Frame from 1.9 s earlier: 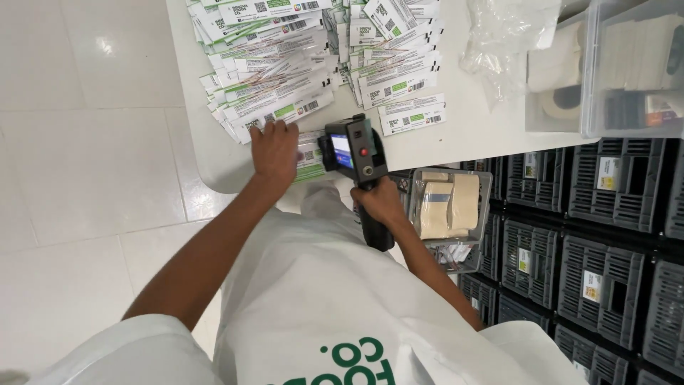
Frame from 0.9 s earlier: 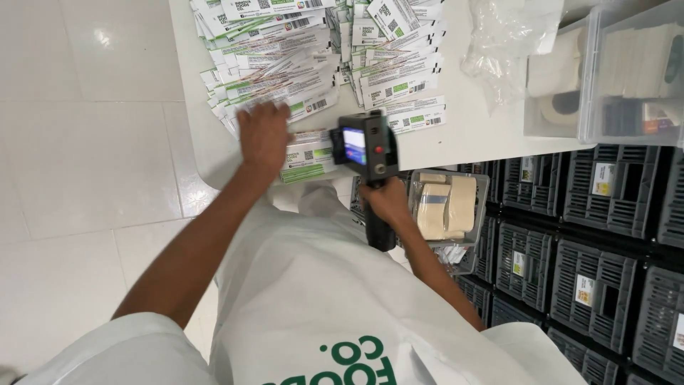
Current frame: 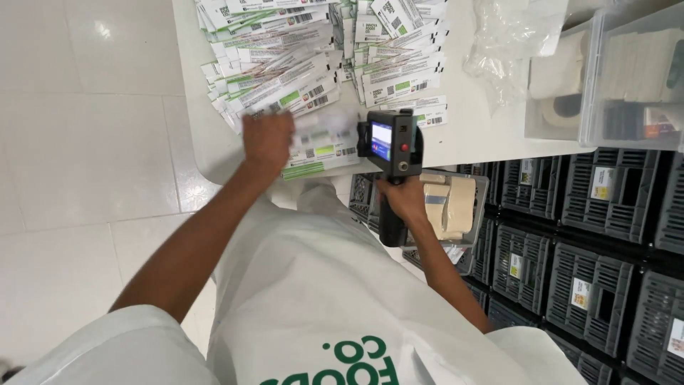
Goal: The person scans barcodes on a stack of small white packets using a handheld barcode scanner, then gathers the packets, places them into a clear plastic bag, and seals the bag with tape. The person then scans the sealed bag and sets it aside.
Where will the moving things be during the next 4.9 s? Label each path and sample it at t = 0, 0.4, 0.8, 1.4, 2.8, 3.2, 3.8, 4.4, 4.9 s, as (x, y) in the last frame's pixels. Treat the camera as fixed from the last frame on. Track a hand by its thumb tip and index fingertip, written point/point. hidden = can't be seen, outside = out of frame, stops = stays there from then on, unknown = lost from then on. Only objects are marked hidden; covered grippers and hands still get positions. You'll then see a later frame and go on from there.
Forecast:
black handheld scanner with screen: (393, 160) (375, 162) (360, 167) (367, 167) (370, 167) (392, 165) (376, 165) (367, 168) (373, 167)
left hand: (287, 138)/(285, 135) (293, 153)/(293, 149) (292, 152)/(291, 137) (292, 150)/(294, 143) (296, 141)/(291, 124) (280, 127)/(280, 118) (279, 125)/(281, 113) (301, 156)/(297, 141) (287, 139)/(285, 128)
right hand: (377, 184)/(384, 182) (366, 188)/(371, 185) (355, 195)/(359, 194) (361, 191)/(367, 191) (362, 190)/(367, 193) (380, 187)/(384, 187) (368, 190)/(374, 191) stops

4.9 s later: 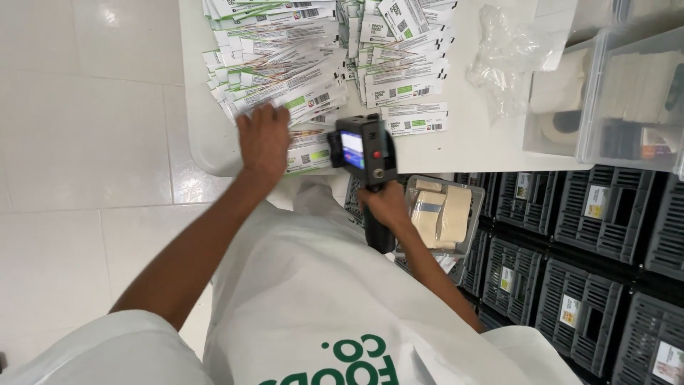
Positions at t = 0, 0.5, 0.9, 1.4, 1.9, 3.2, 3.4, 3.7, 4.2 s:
black handheld scanner with screen: (369, 168) (369, 168) (391, 163) (353, 170) (359, 169) (360, 169) (390, 164) (354, 172) (356, 171)
left hand: (284, 134)/(282, 123) (282, 131)/(279, 109) (291, 147)/(291, 149) (287, 147)/(289, 142) (290, 147)/(287, 129) (291, 161)/(289, 156) (286, 149)/(285, 146) (291, 160)/(290, 154) (293, 163)/(293, 150)
right hand: (359, 190)/(364, 191) (361, 191)/(366, 193) (375, 187)/(381, 187) (344, 196)/(352, 198) (352, 195)/(360, 192) (353, 194)/(361, 196) (375, 191)/(381, 192) (350, 198)/(357, 192) (352, 195)/(355, 200)

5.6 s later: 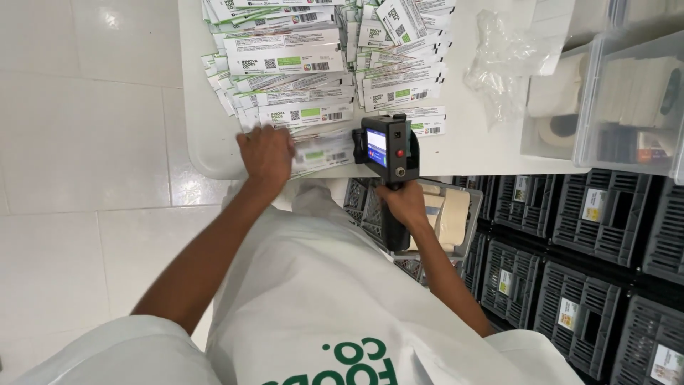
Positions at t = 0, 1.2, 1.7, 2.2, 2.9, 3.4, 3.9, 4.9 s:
black handheld scanner with screen: (390, 166) (387, 163) (378, 162) (376, 169) (397, 165) (430, 138) (476, 99) (481, 87)
left hand: (287, 150)/(285, 148) (287, 155)/(285, 150) (287, 161)/(285, 157) (266, 120)/(263, 108) (284, 148)/(283, 147) (290, 147)/(293, 143) (316, 143)/(315, 138) (289, 114)/(287, 110)
right hand: (376, 189)/(383, 191) (372, 186)/(381, 180) (367, 189)/(372, 191) (360, 195)/(372, 186) (371, 193)/(376, 184) (405, 162)/(405, 155) (452, 117)/(454, 113) (437, 123)/(446, 117)

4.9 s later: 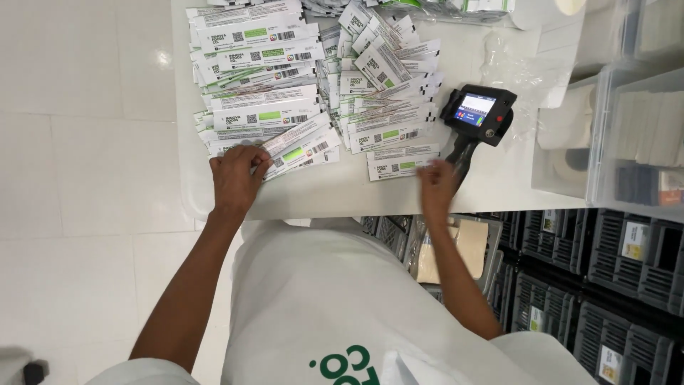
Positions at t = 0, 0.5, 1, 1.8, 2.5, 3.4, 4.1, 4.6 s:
stack of white and green packets: (267, 120) (278, 133) (283, 155) (299, 167) (322, 172) (281, 144) (283, 139) (294, 158)
left hand: (268, 163)/(266, 160) (271, 163)/(267, 158) (279, 139)/(264, 116) (303, 191)/(279, 154) (305, 200)/(302, 162) (272, 71)/(241, 23) (278, 114)/(251, 93) (272, 158)/(246, 117)
right hand: (417, 167)/(428, 161) (311, 162)/(313, 168) (300, 177)/(320, 175) (314, 186)/(317, 178) (308, 195)/(317, 173) (288, 153)/(297, 153) (291, 144)/(306, 149) (312, 154)/(327, 156)

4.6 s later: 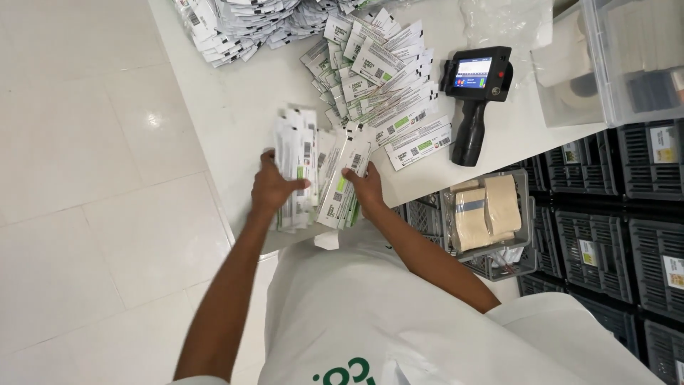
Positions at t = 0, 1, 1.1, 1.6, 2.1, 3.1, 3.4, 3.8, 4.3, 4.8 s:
stack of white and green packets: (321, 174) (337, 162) (338, 169) (378, 158) (501, 90) (573, 61) (504, 76) (427, 118) (394, 144) (360, 150)
clear plastic bag: (496, 21) (496, 21) (496, 21) (496, 21) (496, 21) outside (514, 5) (395, 51) (381, 112) (357, 142)
left hand: (307, 181)/(272, 152) (357, 199)/(325, 148) (347, 198)/(327, 160) (362, 170)/(381, 144) (499, 130)/(467, 109) outside (516, 3)/outside (400, 88)/(399, 84) (390, 128)/(374, 132) (378, 146)/(357, 160)
right hand: (340, 166)/(352, 163) (339, 196)/(353, 149) (343, 200)/(346, 166) (382, 183)/(385, 143) (508, 95)/(511, 75) (572, 55)/(565, 45) (514, 86)/(503, 65) (448, 136)/(433, 73) (385, 166)/(392, 123) (388, 153)/(390, 142)

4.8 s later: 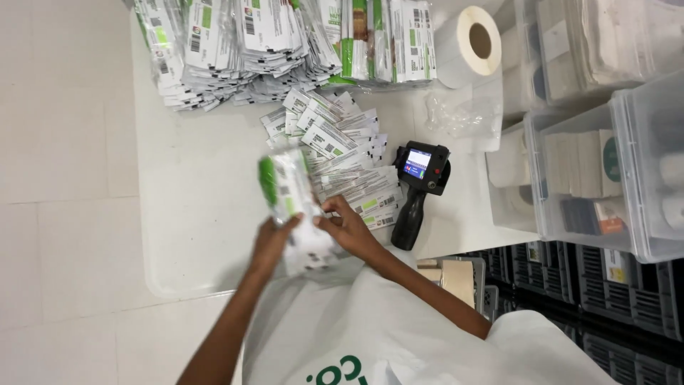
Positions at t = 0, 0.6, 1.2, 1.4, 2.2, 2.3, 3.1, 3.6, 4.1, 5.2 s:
stack of white and green packets: (297, 209) (206, 160) stops
stack of white and green packets: (337, 158) (336, 166) (336, 162) (329, 160) (345, 173) (348, 174) (354, 186) (360, 195) (361, 217) (421, 203)
clear plastic bag: (296, 201) (205, 152) stops
left hand: (307, 210)/(293, 218) (341, 148)/(346, 114) (349, 133)/(325, 99) (345, 133)/(305, 121) (363, 191)/(327, 164) (361, 196)/(337, 172) (362, 212)/(346, 154) (352, 202)/(352, 189) (364, 182)/(348, 141) (422, 225)/(396, 190)
right hand: (315, 219)/(324, 208) (351, 218)/(383, 214) (349, 205)/(373, 209) (353, 195)/(370, 197) (359, 181)/(363, 177) (357, 182)/(362, 175) (353, 219)/(363, 177) (355, 218)/(372, 163) (358, 221)/(354, 200) (425, 187)/(417, 177)

